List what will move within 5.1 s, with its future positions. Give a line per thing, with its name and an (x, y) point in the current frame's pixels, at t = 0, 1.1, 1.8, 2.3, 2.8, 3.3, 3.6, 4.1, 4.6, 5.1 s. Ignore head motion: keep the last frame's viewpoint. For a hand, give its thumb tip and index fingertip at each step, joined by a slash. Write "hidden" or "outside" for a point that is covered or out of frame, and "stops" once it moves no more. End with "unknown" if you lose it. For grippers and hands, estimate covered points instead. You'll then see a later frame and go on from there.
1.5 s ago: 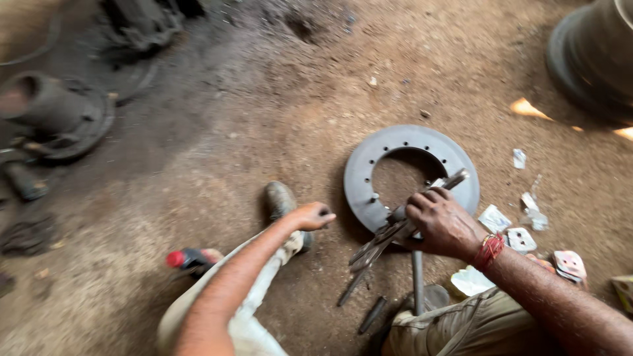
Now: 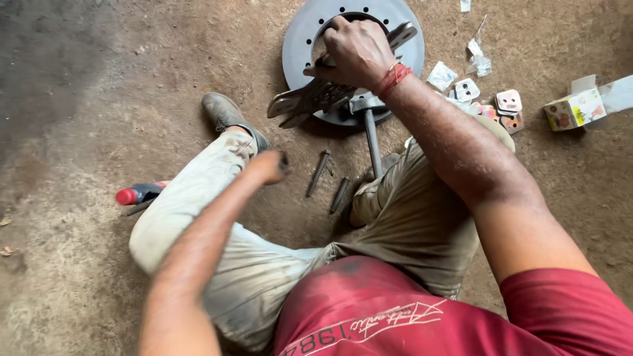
six-paddle clutch disc: (331, 84) (331, 57) (322, 60) (278, 111) (276, 89) stops
left hand: (293, 170)/(284, 164) (328, 114)/(320, 112) (268, 57)/(269, 81) (247, 82)/(228, 94) (249, 65)/(235, 73) (248, 70)/(234, 81) (249, 68)/(236, 79) (245, 71)/(233, 80) (223, 88)/(211, 76) (217, 106)/(206, 99)
right hand: (309, 75)/(334, 51) (315, 80)/(345, 56) outside/(395, 26) (340, 78)/(328, 97) (333, 53)/(328, 80) (332, 57)/(331, 86) (332, 55)/(329, 85) (330, 53)/(327, 78) (330, 44)/(333, 59) (326, 91)/(332, 67)

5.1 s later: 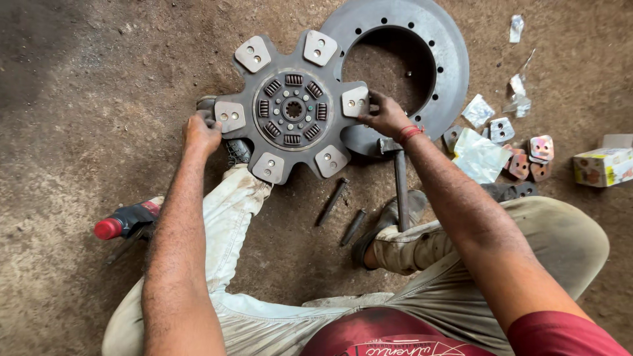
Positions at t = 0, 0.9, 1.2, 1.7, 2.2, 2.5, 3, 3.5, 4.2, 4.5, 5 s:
metal-handled hammer: (401, 178) (402, 178) (411, 170) (421, 148) (418, 147) (425, 149) (419, 142) (418, 142) (419, 154) (426, 143) outside
long punch with flared head: (331, 202) (331, 202) (331, 202) (331, 202) (331, 202) (331, 202) (331, 202) (369, 190) (339, 82) (348, 86) (361, 82)
left hand: (223, 119)/(210, 107) (340, 220)/(338, 211) (240, 105)/(240, 78) (244, 138)/(238, 83) (249, 152)/(237, 91) (280, 136)/(282, 131) (335, 191)/(334, 193) (372, 189)/(372, 176) (355, 74)/(347, 70) (363, 84)/(355, 79) (370, 85)/(369, 76)
right hand: (356, 118)/(363, 87) (387, 154)/(409, 146) (390, 167)/(406, 151) (409, 150)/(408, 126) (425, 160)/(419, 146) (428, 156)/(427, 154) (410, 147)/(411, 150) (404, 142)/(404, 143) (416, 163)/(419, 156) (411, 145)/(419, 151) outside

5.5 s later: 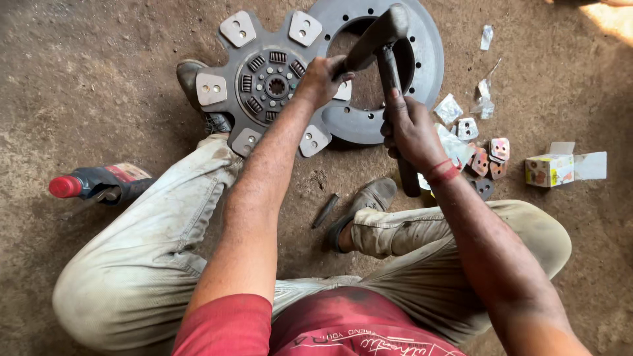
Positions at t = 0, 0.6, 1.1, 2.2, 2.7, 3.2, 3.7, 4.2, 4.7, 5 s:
metal-handled hammer: (393, 89) (408, 92) (396, 139) (395, 137) (401, 126) (398, 116) (395, 103) (406, 92) (390, 87) (391, 90)
long punch with flared head: (341, 67) (347, 74) (316, 184) (310, 193) stops
short dark steel punch: (324, 211) (324, 211) (324, 211) (328, 69) (330, 79) (340, 76) (342, 75) (333, 66) (333, 78) (344, 98)
left hand: (355, 69)/(355, 64) (367, 84)/(350, 70) (325, 192)/(326, 194) (340, 75)/(331, 62) (334, 80)/(341, 56) (337, 66)/(338, 94) (332, 80)/(347, 61) (345, 71)/(340, 59) (337, 83)/(343, 65) (355, 103)/(346, 104)
right hand: (392, 94)/(387, 117) (410, 99)/(400, 116) (391, 154)/(399, 142) (391, 150)/(395, 142) (397, 135)/(399, 134) (632, 188)/outside (387, 128)/(391, 130) (394, 125)/(395, 124) (384, 127)/(387, 121) (384, 123)/(386, 124)

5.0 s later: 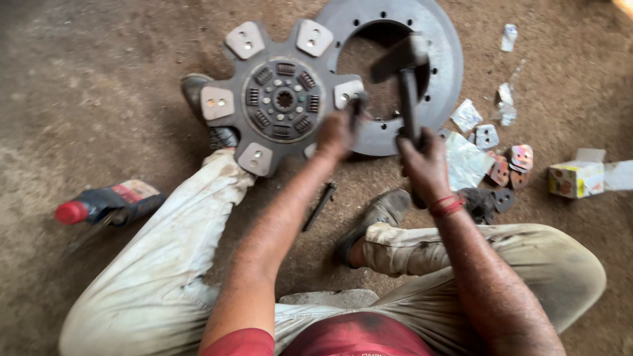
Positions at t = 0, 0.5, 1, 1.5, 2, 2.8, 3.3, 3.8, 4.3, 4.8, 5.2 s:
six-paddle clutch disc: (285, 99) (285, 99) (282, 100) (305, 114) (402, 120) (394, 133) (418, 127) (417, 129) (407, 140) stops
metal-handled hammer: (408, 104) (461, 143) (440, 157) stops
short dark steel punch: (356, 109) (352, 198) stops
left hand: (368, 113)/(358, 114) (379, 212)/(372, 205) (241, 50)/(228, 64) (225, 68)/(232, 73) (331, 114)/(347, 105) (350, 137)/(354, 79) (395, 159)/(399, 104) (409, 157)/(400, 119) (407, 160)/(394, 114) (404, 150)/(390, 109) (392, 145)/(393, 115)
right hand: (400, 138)/(401, 138) (444, 159)/(460, 155) (336, 127)/(340, 132) (348, 112)/(362, 130) (447, 131)/(463, 127) (415, 122)/(437, 104) (409, 132)/(407, 104) (413, 127)/(403, 105) (406, 130)/(397, 107) (407, 130)/(399, 113) (408, 133)/(391, 121)

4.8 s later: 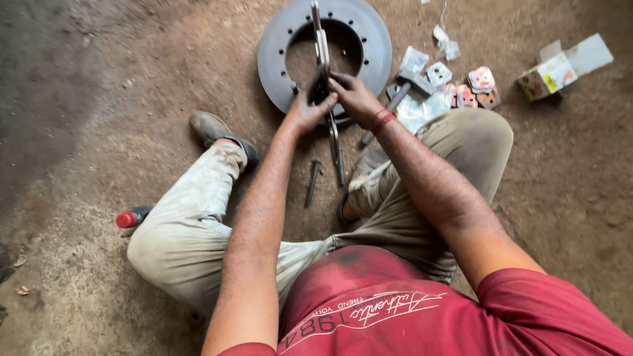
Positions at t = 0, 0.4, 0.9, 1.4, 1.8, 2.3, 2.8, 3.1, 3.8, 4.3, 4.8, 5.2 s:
six-paddle clutch disc: (324, 79) (320, 81) (321, 68) (308, 64) (306, 67) (307, 72) (324, 74) (328, 69) (324, 79) (321, 81) (324, 76) (326, 81)
left hand: (338, 97)/(323, 75) (330, 98)/(325, 77) (342, 68)/(322, 44) (327, 62)/(303, 49) (326, 65)/(269, 66) (312, 42)/(242, 9) (339, 58)/(273, 15) (351, 66)/(289, 20) (350, 79)/(290, 27) (312, 163)/(306, 148) (316, 172)/(309, 161) (316, 182)/(310, 168)
right hand: (325, 77)/(322, 71) (326, 78)/(318, 79) (327, 99)/(327, 96) (323, 100)/(326, 88) (331, 85)/(332, 75) (318, 71)/(319, 71) (344, 76)/(353, 72) (349, 91)/(351, 79) (349, 95)/(350, 91) (366, 105)/(369, 102) stops

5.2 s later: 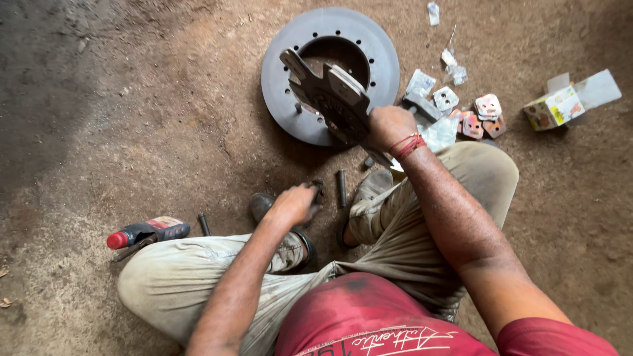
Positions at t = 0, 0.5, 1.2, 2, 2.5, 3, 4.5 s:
six-paddle clutch disc: (334, 107) (335, 106) (342, 105) (343, 101) (350, 104) (321, 100) (312, 95)
left hand: (319, 209)/(313, 194) (310, 223)/(299, 208) (323, 221)/(314, 208) (328, 224)/(319, 210) (331, 225)/(324, 211) (320, 220)/(324, 212) (322, 233)/(324, 222)
right hand: (372, 135)/(380, 129) (365, 137)/(382, 128) (385, 130)/(396, 120) (383, 121)/(394, 106) (391, 127)/(398, 112) (354, 92)/(357, 77) (344, 93)/(346, 78)

